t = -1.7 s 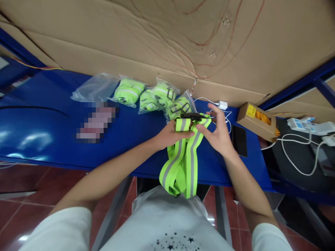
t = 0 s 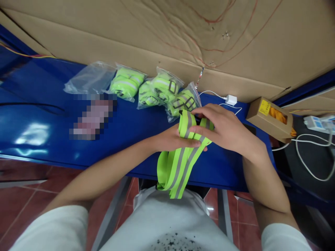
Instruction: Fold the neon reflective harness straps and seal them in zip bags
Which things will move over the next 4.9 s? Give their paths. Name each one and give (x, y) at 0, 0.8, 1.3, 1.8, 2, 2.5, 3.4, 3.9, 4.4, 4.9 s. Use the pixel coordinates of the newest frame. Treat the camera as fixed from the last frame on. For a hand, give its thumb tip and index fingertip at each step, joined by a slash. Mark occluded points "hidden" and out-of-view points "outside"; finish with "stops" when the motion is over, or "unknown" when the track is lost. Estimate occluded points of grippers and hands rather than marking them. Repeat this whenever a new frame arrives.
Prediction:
neon reflective harness: (183, 150) (187, 150) (181, 163) (187, 154) (196, 140) (190, 146) (187, 152) (187, 152) (191, 136) (191, 128)
left hand: (205, 146)/(207, 142) (208, 154)/(218, 161) (207, 149)/(216, 158) (203, 159)/(218, 168) (208, 154)/(215, 160) (205, 153)/(220, 151) (201, 156)/(216, 155) (201, 151)/(208, 154) (205, 147)/(205, 143) (197, 117)/(200, 116)
right hand: (189, 131)/(190, 117) (202, 112)/(200, 122) (188, 140)/(184, 133) (188, 127)/(191, 124) (202, 115)/(210, 130) (194, 116)/(191, 110) (182, 140)/(179, 120) (184, 133)/(182, 118) (194, 118)/(200, 123) (217, 107)/(213, 103)

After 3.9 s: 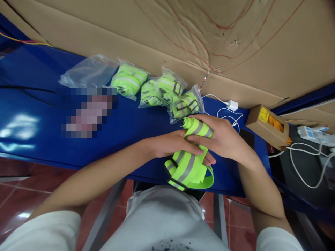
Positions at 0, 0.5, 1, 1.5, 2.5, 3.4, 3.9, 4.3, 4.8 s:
neon reflective harness: (191, 157) (196, 141) (195, 132) (184, 119) (181, 109) (179, 107) (181, 110) (183, 109) (187, 116)
left hand: (207, 157)/(213, 159) (210, 152)/(208, 148) (203, 122)/(204, 120) (185, 99)/(195, 102) (190, 98)/(192, 98) (186, 96)/(185, 94) (183, 96)/(193, 96) (188, 100)/(195, 101) (195, 109)/(201, 109)
right hand: (189, 137)/(187, 122) (202, 123)/(205, 128) (227, 114)/(221, 109) (200, 139)/(189, 134) (198, 139)/(187, 135) (207, 133)/(210, 123) (198, 133)/(191, 131) (208, 126)/(199, 117) (198, 133)/(206, 130)

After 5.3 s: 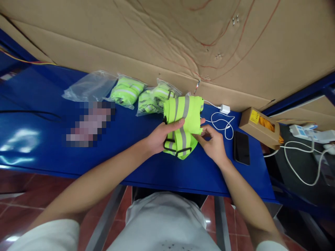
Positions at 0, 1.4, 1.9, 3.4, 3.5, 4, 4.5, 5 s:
neon reflective harness: (183, 125) (193, 150) (184, 155) (199, 142) (198, 140) (198, 142) (192, 134) (195, 141)
left hand: (188, 120)/(199, 119) (201, 170)/(202, 164) (199, 165)/(202, 163) (198, 158)/(197, 164) (196, 157)/(196, 161) (200, 162)/(199, 122) (200, 148)/(187, 122) (199, 137)/(192, 123)
right hand: (194, 135)/(197, 136) (197, 138)/(204, 138) (196, 144)/(190, 132) (201, 126)/(191, 131) (200, 126)/(190, 130) (197, 130)/(190, 134) (213, 122)/(200, 122) (199, 130)/(195, 127)

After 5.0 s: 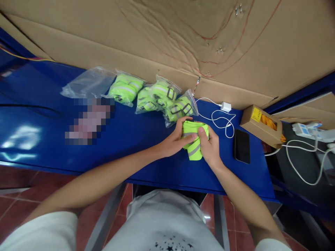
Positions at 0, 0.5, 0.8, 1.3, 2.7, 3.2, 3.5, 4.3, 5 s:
neon reflective harness: (195, 139) (196, 145) (195, 141) (195, 142) (209, 136) (210, 137) (206, 139) (206, 140) (202, 147)
clear zip bag: (88, 84) (88, 84) (88, 84) (88, 84) (84, 72) (168, 138) (165, 139) (167, 143) (166, 142)
left hand: (198, 135)/(193, 120) (200, 154)/(204, 131) (200, 146)/(199, 132) (206, 164)/(199, 133) (107, 62)/(74, 40) (179, 163)/(186, 127) (191, 153)/(193, 122) (194, 158)/(195, 125) (193, 160)/(199, 127)
right hand: (199, 128)/(195, 125) (200, 133)/(192, 132) (208, 127)/(206, 124) (211, 126)/(201, 126) (210, 130)/(208, 126) (212, 130)/(208, 127) (207, 133)/(205, 129) (204, 136)/(205, 132) (196, 148)/(198, 138)

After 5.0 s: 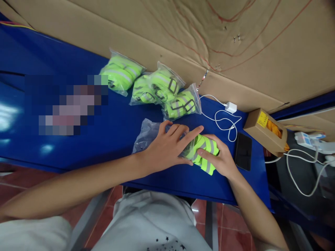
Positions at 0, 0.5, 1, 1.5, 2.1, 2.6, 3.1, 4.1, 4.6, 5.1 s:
neon reflective harness: (202, 151) (198, 157) (198, 156) (199, 150) (176, 140) (166, 139) (164, 137) (162, 150) (166, 143) (169, 147)
clear zip bag: (162, 141) (163, 143) (164, 144) (172, 145) (180, 141) (170, 140) (167, 138) (165, 148) (169, 140) (173, 144)
left hand: (191, 164)/(201, 129) (190, 171)/(205, 135) (190, 169)/(206, 137) (194, 167)/(216, 137) (202, 151)/(224, 132) (192, 150)/(204, 128) (193, 150)/(202, 125) (188, 128)/(186, 135) (183, 111)/(190, 116) (185, 115)/(191, 121)
right hand: (196, 151)/(198, 140) (197, 155)/(198, 141) (196, 156)/(196, 150) (197, 153)/(199, 139) (206, 146)/(195, 155) unknown

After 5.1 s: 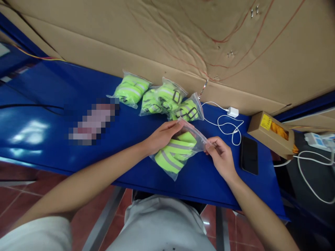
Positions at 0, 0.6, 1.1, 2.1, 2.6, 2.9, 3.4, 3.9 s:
neon reflective harness: (175, 151) (175, 156) (176, 160) (176, 168) (176, 167) (176, 167) (175, 169) (179, 173)
clear zip bag: (178, 149) (178, 153) (178, 157) (178, 165) (178, 165) (178, 165) (176, 168) (180, 172)
left hand: (188, 122)/(195, 127) (192, 136)/(197, 134) (193, 140)/(200, 138) (195, 150)/(201, 146) (195, 139)/(193, 142) (194, 138)/(191, 143) (195, 145)/(192, 147) (195, 144)/(194, 147)
right hand: (205, 143)/(206, 148) (204, 145)/(205, 151) (203, 147)/(205, 152) (198, 149)/(200, 153) (198, 149)/(198, 151) (197, 149)/(197, 151) (196, 150)/(195, 149) (196, 150)/(196, 152)

